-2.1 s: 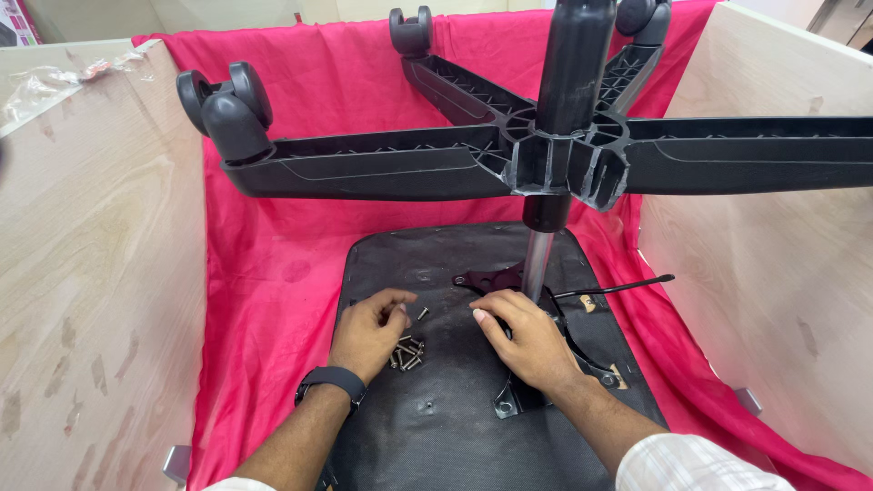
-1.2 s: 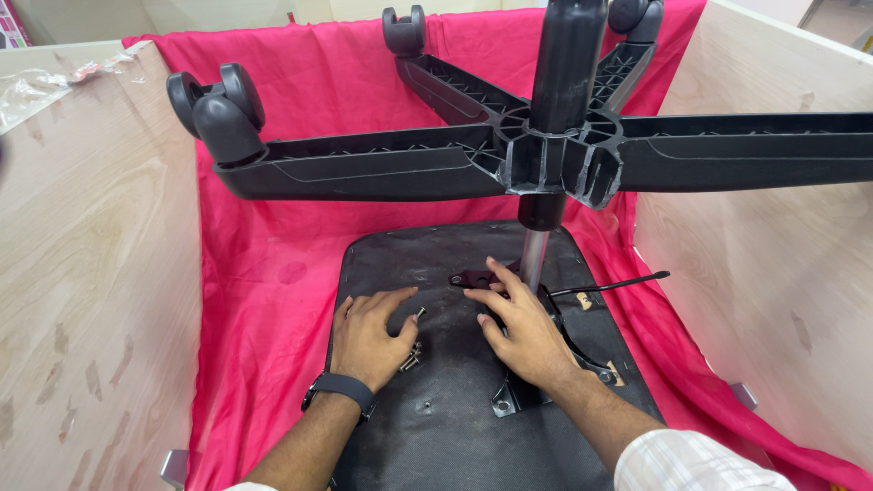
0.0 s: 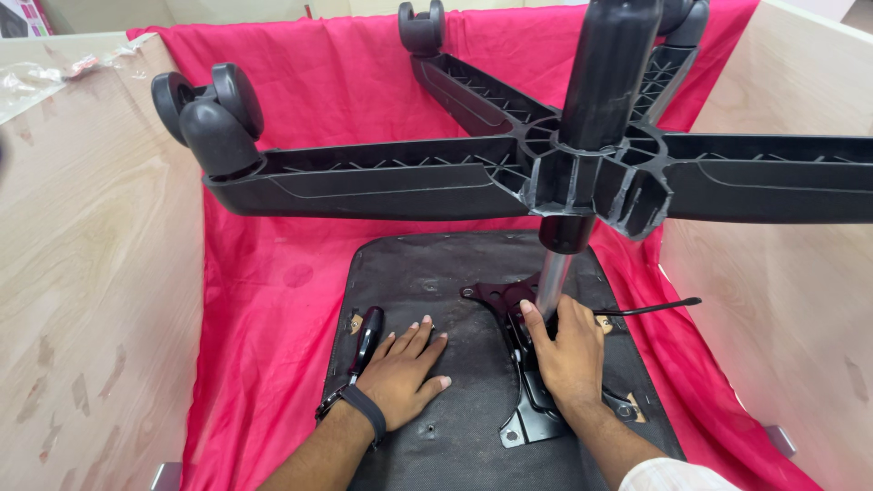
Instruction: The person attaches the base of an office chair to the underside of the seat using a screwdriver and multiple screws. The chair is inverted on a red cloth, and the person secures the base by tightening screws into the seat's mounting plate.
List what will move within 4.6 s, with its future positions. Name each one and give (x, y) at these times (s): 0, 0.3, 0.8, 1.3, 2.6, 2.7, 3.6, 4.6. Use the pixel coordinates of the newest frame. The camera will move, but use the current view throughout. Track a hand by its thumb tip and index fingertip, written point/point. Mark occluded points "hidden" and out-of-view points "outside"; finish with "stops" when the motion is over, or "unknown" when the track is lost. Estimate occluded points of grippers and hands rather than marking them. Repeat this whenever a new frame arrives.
left hand: (445, 382)/(440, 337) (439, 373)/(438, 338) (443, 370)/(441, 342) (443, 375)/(449, 344) (516, 445)/(489, 382) (514, 447)/(489, 385) (509, 454)/(479, 388) (504, 428)/(495, 395)
right hand: (524, 305)/(546, 317) (528, 306)/(548, 314) (526, 301)/(549, 309) (517, 292)/(536, 293) (518, 242)/(528, 271) (518, 242)/(530, 272) (529, 233)/(536, 256) (516, 241)/(533, 272)

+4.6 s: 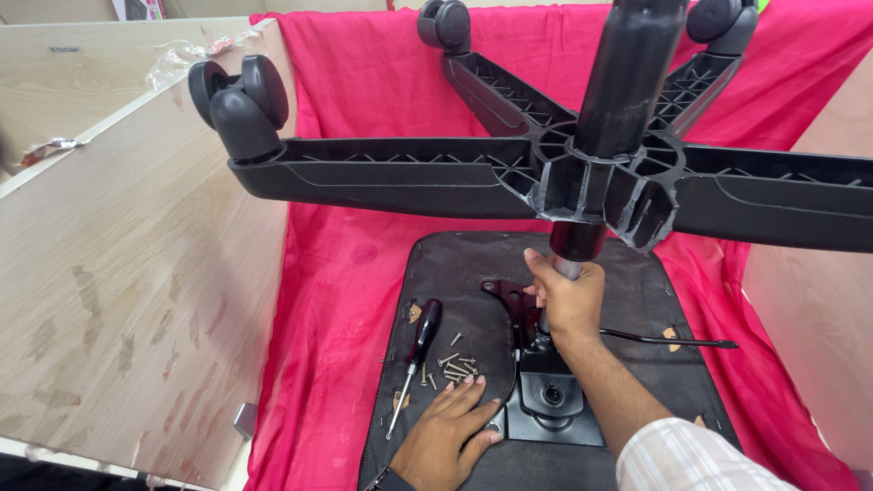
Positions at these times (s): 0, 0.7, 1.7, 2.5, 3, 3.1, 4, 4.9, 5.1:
black-handled screwdriver: (416, 355) (416, 355) (416, 355) (416, 355) (416, 355) (416, 355) (421, 336) (519, 327) (516, 325)
left hand: (495, 437)/(494, 403) (480, 421)/(491, 399) (485, 424)/(485, 406) (481, 416)/(474, 412) (460, 377)/(458, 369) (455, 371)/(451, 363) (430, 323)/(424, 323) (446, 370)/(435, 360) (451, 368)/(441, 367)
right hand: (528, 251)/(543, 285) (520, 299)/(540, 302) (600, 425)/(604, 413) (613, 426)/(611, 416) (610, 423)/(613, 417) (603, 414)/(603, 401) (540, 364)/(539, 340) (524, 314)/(524, 307) (519, 313)/(521, 307)

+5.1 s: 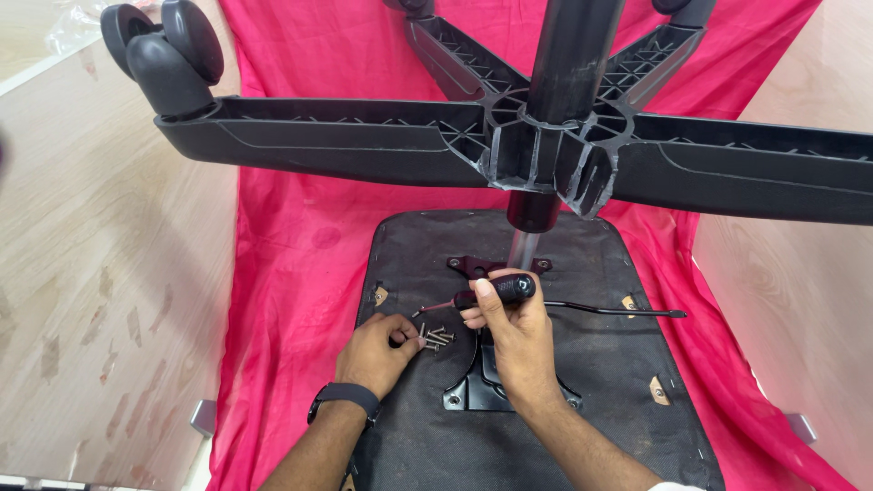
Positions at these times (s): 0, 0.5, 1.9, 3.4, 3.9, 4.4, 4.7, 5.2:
black-handled screwdriver: (480, 295) (467, 278) (464, 217) (457, 213) (445, 208) (424, 227) (419, 230) (395, 230)
small metal screw: (409, 341) (386, 296) (375, 291) (379, 289) hidden hidden hidden hidden
left hand: (419, 344)/(410, 343) (391, 301)/(379, 301) (376, 285)/(376, 283) (388, 296)/(365, 274) (401, 305)/(395, 309) (412, 331)/(399, 321) (410, 333)/(399, 322) (387, 287)/(363, 271)
right hand: (484, 285)/(487, 280) (458, 285)/(465, 273) (431, 275)/(442, 259) (425, 265)/(438, 241) (406, 248)/(417, 224) (391, 256)/(402, 237) (390, 261)/(401, 241) (373, 262)/(389, 236)

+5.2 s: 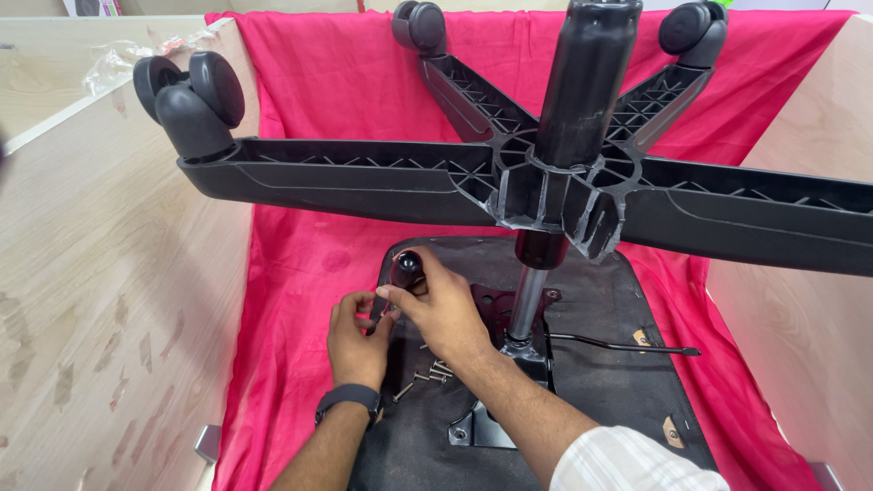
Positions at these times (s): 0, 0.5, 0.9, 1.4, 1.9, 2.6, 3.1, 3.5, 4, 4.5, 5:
left hand: (394, 313)/(371, 297) (385, 300)/(385, 293) (394, 306)/(389, 293) (391, 303)/(391, 302) (389, 303)/(389, 308) (391, 297)/(392, 301) (383, 304)/(377, 283) (394, 305)/(384, 274) (390, 304)/(397, 292) (396, 304)/(402, 300) (397, 304)/(404, 285)
right hand: (381, 291)/(398, 264) (382, 279)/(400, 229) (376, 278)/(390, 253) (375, 288)/(385, 255) (374, 290)/(389, 244) (371, 289)/(382, 247) (363, 292)/(386, 254) (375, 279)/(385, 238) (379, 286)/(389, 236) (391, 290)/(397, 238) (394, 297)/(403, 241)

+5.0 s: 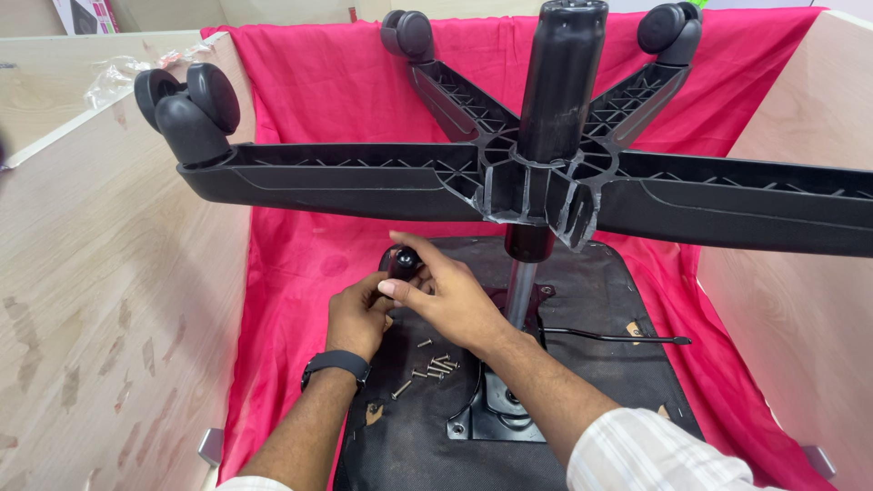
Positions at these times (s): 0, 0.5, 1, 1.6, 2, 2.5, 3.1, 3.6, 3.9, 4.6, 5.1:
black-handled screwdriver: (400, 271) (398, 272) (383, 274) (383, 278) (390, 272) (393, 271) (391, 280) (389, 280) (388, 274) (391, 273) (395, 278)
left hand: (392, 299)/(399, 281) (388, 300)/(390, 287) (377, 301)/(375, 267) (396, 314)/(384, 273) (387, 299)/(392, 281) (391, 296)/(391, 275) (394, 300)/(397, 294) (383, 305)/(380, 285) (382, 301)/(381, 279) (387, 294)/(390, 278) (397, 299)/(393, 284)
right hand: (387, 290)/(395, 238) (383, 285)/(400, 244) (374, 288)/(375, 238) (367, 294)/(373, 254) (376, 285)/(382, 228) (373, 283)/(389, 249) (368, 296)/(376, 255) (367, 304)/(383, 269) (383, 286)/(385, 239) (386, 290)/(395, 226) (368, 292)/(388, 262)

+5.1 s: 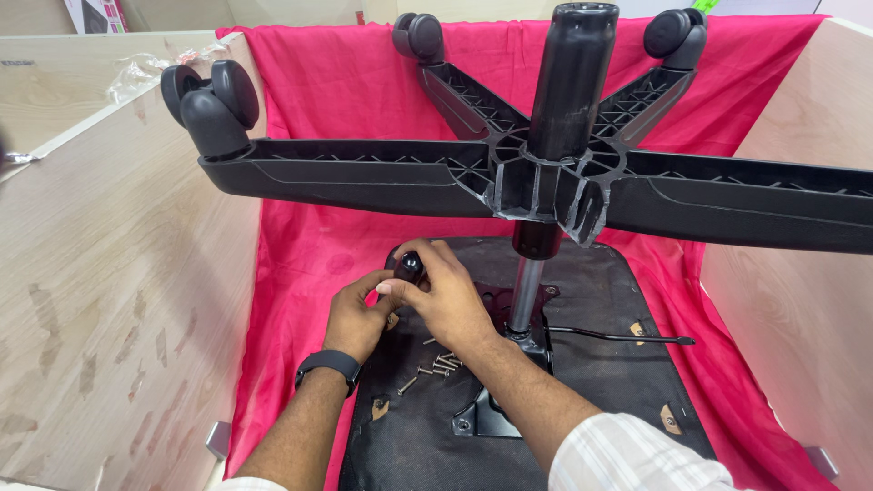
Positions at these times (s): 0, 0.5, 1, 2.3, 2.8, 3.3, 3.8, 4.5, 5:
left hand: (404, 295)/(399, 281) (409, 301)/(390, 269) (402, 295)/(392, 267) (400, 304)/(397, 279) (405, 297)/(389, 278) (396, 294)/(393, 279) (401, 289)/(392, 264) (404, 298)/(396, 284) (395, 287)/(397, 274)
right hand: (377, 286)/(397, 258) (391, 284)/(403, 255) (396, 278)/(396, 225) (389, 288)/(415, 266) (386, 299)/(391, 265) (397, 280)/(393, 233) (381, 277)/(399, 251) (385, 284)/(415, 260) (387, 281)/(394, 250)

